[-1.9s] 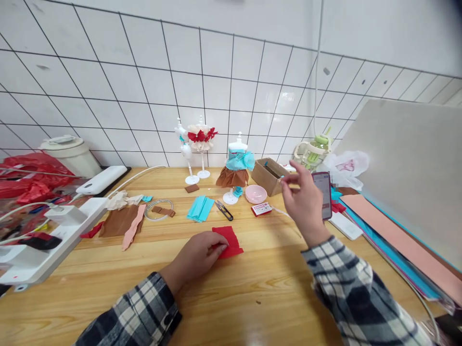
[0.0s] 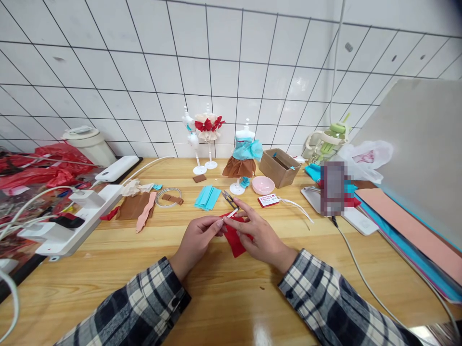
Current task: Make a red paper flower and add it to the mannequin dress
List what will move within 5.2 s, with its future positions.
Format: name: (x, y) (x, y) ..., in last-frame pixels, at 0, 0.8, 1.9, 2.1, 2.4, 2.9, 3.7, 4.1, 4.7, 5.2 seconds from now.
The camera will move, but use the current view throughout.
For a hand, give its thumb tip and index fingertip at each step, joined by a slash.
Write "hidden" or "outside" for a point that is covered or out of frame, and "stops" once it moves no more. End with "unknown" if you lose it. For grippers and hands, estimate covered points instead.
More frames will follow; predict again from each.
thin white tape strip: (230, 214) (222, 221) (225, 228) (227, 231) (227, 235) (229, 228) (231, 232) (230, 231) (232, 227) (226, 243)
left hand: (224, 222)/(228, 228) (221, 220)/(225, 224) (224, 228)/(224, 235) (226, 232)/(227, 239) (228, 233)/(228, 241) (223, 223)/(223, 228) (228, 222)/(226, 214) (232, 234)/(232, 234) (230, 231)/(230, 239) (235, 246)/(237, 252)
right hand: (245, 233)/(224, 220) (234, 237)/(222, 217) (235, 231)/(230, 217) (232, 234)/(227, 229) (233, 235)/(231, 233) (239, 233)/(239, 234) (236, 234)/(236, 234) (238, 232)/(237, 232) (250, 216)/(242, 207) (236, 241)/(225, 239)

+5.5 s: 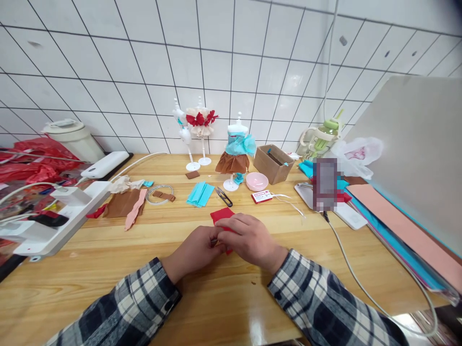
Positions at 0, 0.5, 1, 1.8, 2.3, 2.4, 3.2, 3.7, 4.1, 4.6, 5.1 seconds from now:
thin white tape strip: (217, 228) (220, 211) (215, 202) (230, 207) (230, 211) (227, 210) (229, 211) (229, 212) (230, 213) (230, 215) (231, 218)
left hand: (225, 245)/(226, 251) (220, 226)/(223, 219) (223, 231)/(218, 204) (230, 249)/(229, 208) (223, 243)/(228, 215) (221, 243)/(227, 214) (220, 238)/(227, 219) (220, 236)/(226, 214) (220, 236)/(227, 215) (222, 234)/(229, 218) (222, 234)/(231, 221)
right hand: (223, 240)/(215, 239) (282, 172)/(281, 169) (286, 167)/(284, 159) (244, 232)/(238, 233) (234, 240)/(232, 240) (233, 241)/(231, 241) (232, 237)/(232, 240) stops

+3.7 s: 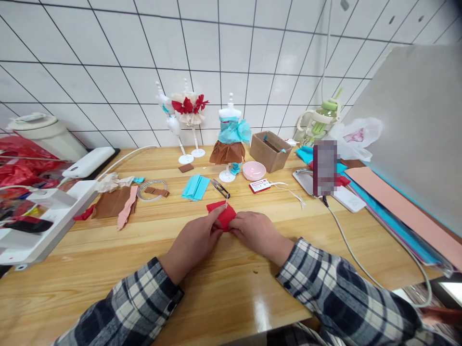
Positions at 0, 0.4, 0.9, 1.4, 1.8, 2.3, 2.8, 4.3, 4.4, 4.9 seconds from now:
red crepe paper piece: (224, 214) (224, 216) (225, 218) (226, 219) (227, 220) (227, 222) (227, 224) (223, 230) (223, 229) (220, 227)
left hand: (220, 229)/(224, 207) (219, 229)/(225, 208) (221, 227)/(227, 211) (222, 227)/(230, 213) (222, 227)/(231, 215) (222, 227)/(227, 214) (223, 226)/(229, 217) (231, 235)/(232, 214) (229, 232)/(233, 213) (222, 227)/(230, 212)

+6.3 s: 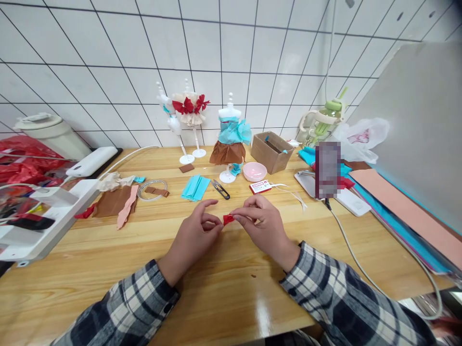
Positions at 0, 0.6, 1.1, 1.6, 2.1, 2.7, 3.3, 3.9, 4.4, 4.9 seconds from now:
red crepe paper piece: (227, 220) (226, 211) (228, 213) (230, 213) (229, 211) (243, 255) (233, 235) (225, 212) (240, 259) (235, 249)
left hand: (221, 225)/(217, 207) (222, 219)/(202, 216) (222, 222)/(205, 223) (223, 223)/(209, 221) (221, 219)/(203, 217) (225, 254)/(228, 265) (222, 238)/(223, 240) (220, 219)/(200, 217) (229, 252)/(217, 249) (226, 246)/(221, 245)
right hand: (235, 217)/(230, 215) (226, 220)/(225, 222) (226, 220)/(226, 221) (228, 219)/(231, 226) (228, 220)/(227, 223) (234, 243)/(235, 242) (234, 232)/(234, 233) (229, 226)/(226, 225) (234, 247)/(230, 249) (236, 240)/(234, 245)

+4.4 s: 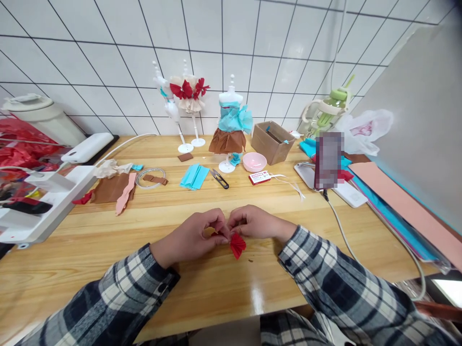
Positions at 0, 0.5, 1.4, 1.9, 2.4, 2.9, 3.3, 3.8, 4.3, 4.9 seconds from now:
red crepe paper piece: (237, 245) (233, 236) (219, 201) (228, 203) (224, 215) (226, 211) (223, 210) (220, 210) (219, 207) (229, 202)
left hand: (227, 238)/(215, 235) (224, 233)/(219, 232) (216, 203)/(198, 201) (222, 209)/(205, 206) (221, 209)/(212, 202) (226, 213)/(224, 213) (225, 212)/(224, 208) (225, 210)/(222, 210) (221, 207)/(217, 199) (221, 205)/(223, 205)
right hand: (232, 234)/(227, 236) (234, 227)/(232, 232) (227, 213)/(226, 216) (221, 211)/(221, 211) (227, 218)/(226, 208) (225, 213)/(230, 204) (227, 210)/(229, 203) (226, 211)/(227, 210) (228, 208)/(228, 198) (229, 210)/(229, 190)

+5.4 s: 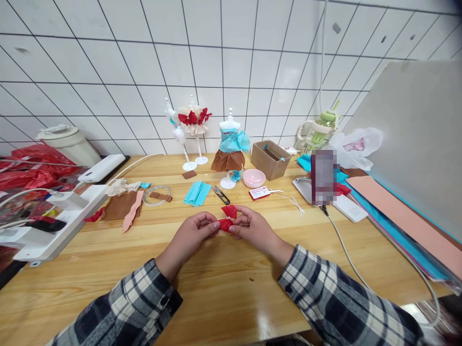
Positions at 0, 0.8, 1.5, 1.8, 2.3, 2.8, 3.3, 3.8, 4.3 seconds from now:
red crepe paper piece: (228, 218) (224, 233) (225, 225) (225, 221) (223, 223) (218, 225) (224, 236) (226, 239) (218, 222)
left hand: (223, 225)/(218, 227) (224, 228)/(221, 235) (227, 231)/(226, 228) (223, 228)/(226, 215) (227, 230)/(230, 218) (225, 227)/(221, 228) (229, 237)/(231, 240) (228, 244)/(231, 252) (218, 227)/(221, 232)
right hand: (227, 230)/(227, 211) (229, 225)/(229, 217) (228, 229)/(228, 215) (229, 223)/(233, 219) (231, 221)/(232, 220) (223, 234)/(224, 214) (227, 233)/(224, 226) (227, 237)/(226, 236) (223, 201)/(221, 195)

